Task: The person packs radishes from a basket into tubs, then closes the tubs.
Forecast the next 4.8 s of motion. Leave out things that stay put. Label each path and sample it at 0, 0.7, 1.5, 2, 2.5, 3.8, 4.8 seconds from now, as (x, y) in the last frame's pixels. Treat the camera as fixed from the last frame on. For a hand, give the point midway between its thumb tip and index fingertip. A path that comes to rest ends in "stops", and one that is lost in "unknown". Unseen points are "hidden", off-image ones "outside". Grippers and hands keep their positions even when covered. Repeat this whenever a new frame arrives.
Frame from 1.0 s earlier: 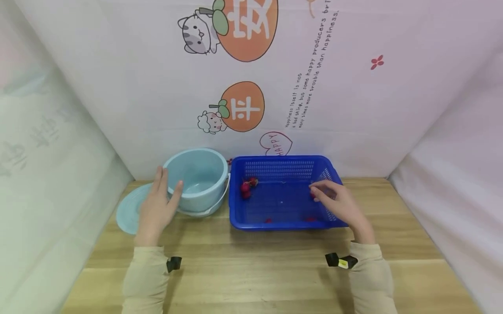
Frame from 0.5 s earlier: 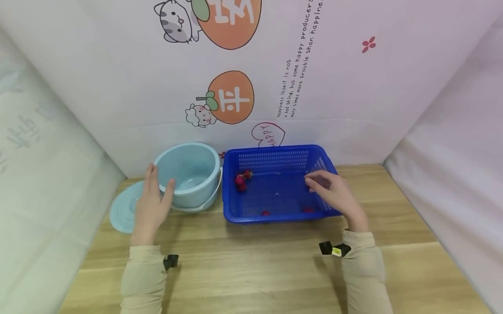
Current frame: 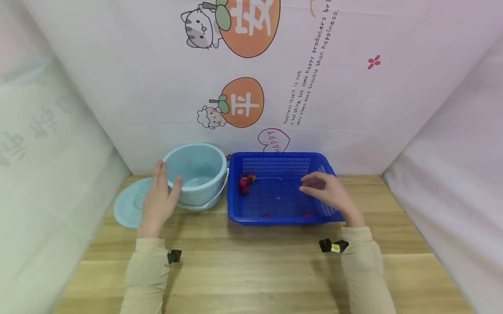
red radish: (312, 192) (312, 192) (312, 192) hidden hidden (271, 156) (234, 153)
right hand: (306, 186) (310, 181) (313, 189) (316, 195) (315, 194) (276, 156) (239, 152)

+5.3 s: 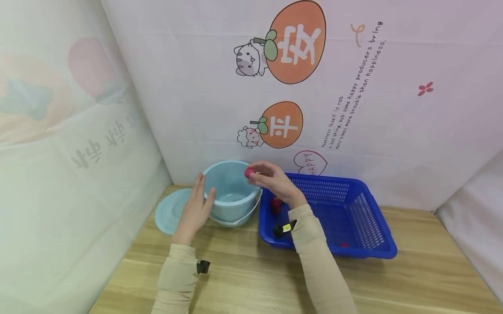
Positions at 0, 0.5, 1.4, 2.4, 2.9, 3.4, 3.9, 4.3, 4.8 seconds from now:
red radish: (249, 174) (244, 174) (238, 183) (238, 187) (234, 192) hidden hidden hidden hidden
right hand: (255, 173) (250, 174) (240, 184) (241, 189) (239, 187) (238, 187) (239, 188) (240, 188) (247, 180)

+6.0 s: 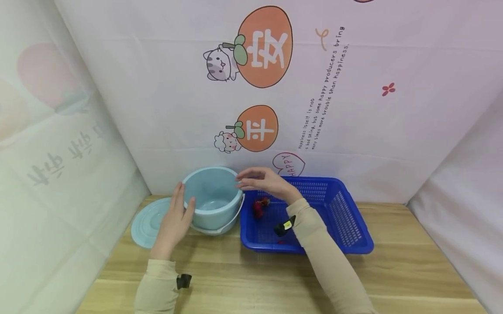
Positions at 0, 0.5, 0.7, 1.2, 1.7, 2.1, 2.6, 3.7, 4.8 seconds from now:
red radish: (258, 206) (258, 206) (258, 206) (258, 206) (258, 206) (256, 208) (256, 209) (272, 171) (271, 167)
right hand: (246, 180) (283, 176) (282, 177) (272, 192) (262, 209) (260, 212) (259, 212) (276, 174) (275, 169)

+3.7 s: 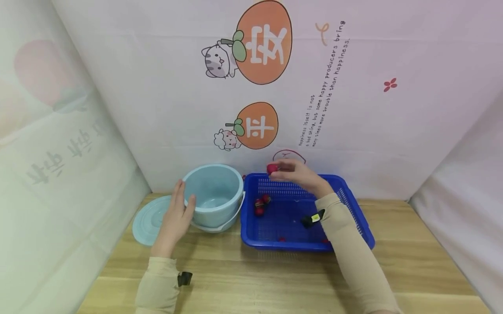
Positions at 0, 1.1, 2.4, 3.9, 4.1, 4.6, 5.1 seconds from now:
red radish: (272, 169) (270, 165) (216, 176) (212, 203) (210, 201) (210, 200) hidden
right hand: (276, 172) (275, 167) (221, 179) (217, 204) (215, 203) (215, 202) (210, 193)

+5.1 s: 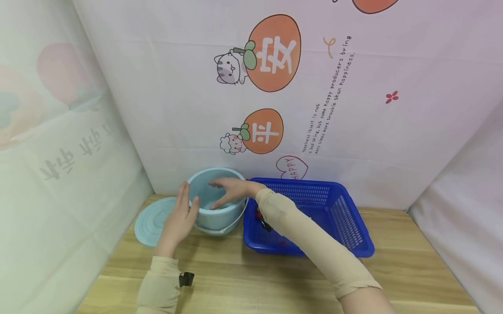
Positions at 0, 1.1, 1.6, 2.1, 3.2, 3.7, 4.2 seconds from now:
right hand: (215, 195) (220, 189) (223, 187) (227, 185) (277, 180) (275, 184) (267, 205)

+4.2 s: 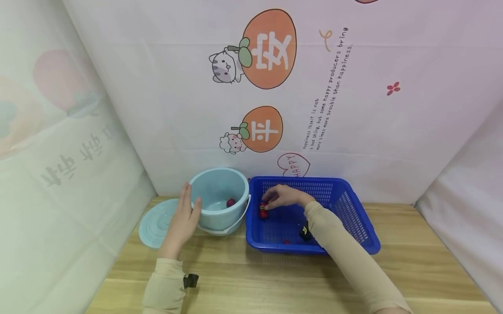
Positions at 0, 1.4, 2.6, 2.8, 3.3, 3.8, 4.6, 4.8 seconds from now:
red radish: (263, 206) (264, 207) (271, 171) (276, 167) (275, 167) (248, 174) (226, 181) (224, 185)
right hand: (269, 204) (265, 208) (276, 170) (281, 167) (281, 166) (255, 173) (232, 180) (230, 185)

